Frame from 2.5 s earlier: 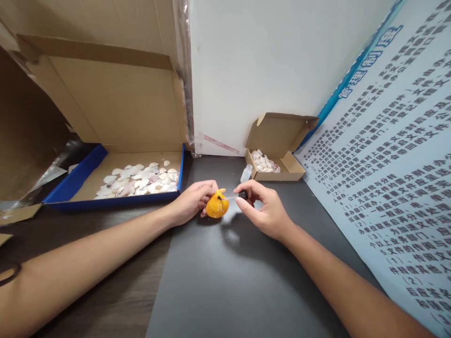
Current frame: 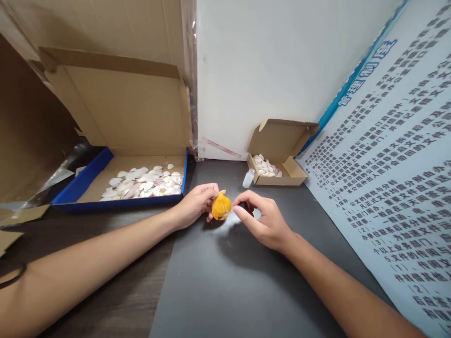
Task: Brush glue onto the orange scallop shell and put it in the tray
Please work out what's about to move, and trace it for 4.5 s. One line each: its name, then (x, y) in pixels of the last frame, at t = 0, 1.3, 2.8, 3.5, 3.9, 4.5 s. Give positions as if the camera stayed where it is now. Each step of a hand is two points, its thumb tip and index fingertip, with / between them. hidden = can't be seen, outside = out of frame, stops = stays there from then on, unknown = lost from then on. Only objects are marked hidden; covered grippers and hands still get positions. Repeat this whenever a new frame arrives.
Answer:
right hand: (234, 209)/(233, 211) (237, 205)/(237, 206) (241, 205)/(236, 208) (240, 202)/(237, 203) (242, 201)/(238, 202) (244, 198)/(240, 202)

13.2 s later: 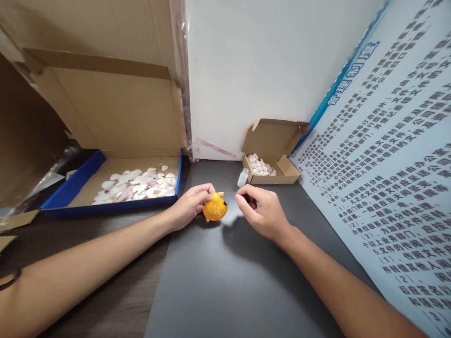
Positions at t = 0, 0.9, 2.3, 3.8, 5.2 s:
right hand: (238, 198)/(238, 203) (238, 198)/(236, 200) (235, 201)/(234, 204) (237, 202)/(235, 207) (235, 209)/(232, 211)

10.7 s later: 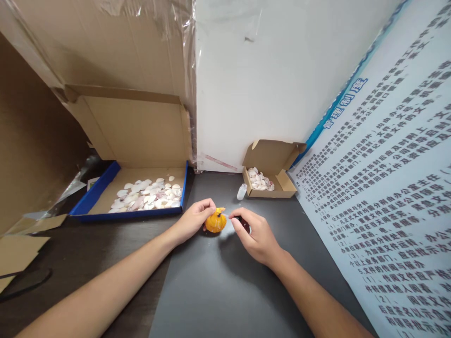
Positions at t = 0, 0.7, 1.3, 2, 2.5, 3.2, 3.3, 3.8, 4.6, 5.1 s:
right hand: (235, 221)/(231, 223) (232, 227)/(229, 232) (232, 227)/(228, 227) (231, 229)/(227, 230) (232, 226)/(229, 228) (234, 223)/(230, 225) (235, 223)/(234, 230) (234, 221)/(229, 220) (233, 222)/(230, 219) (230, 229)/(228, 232)

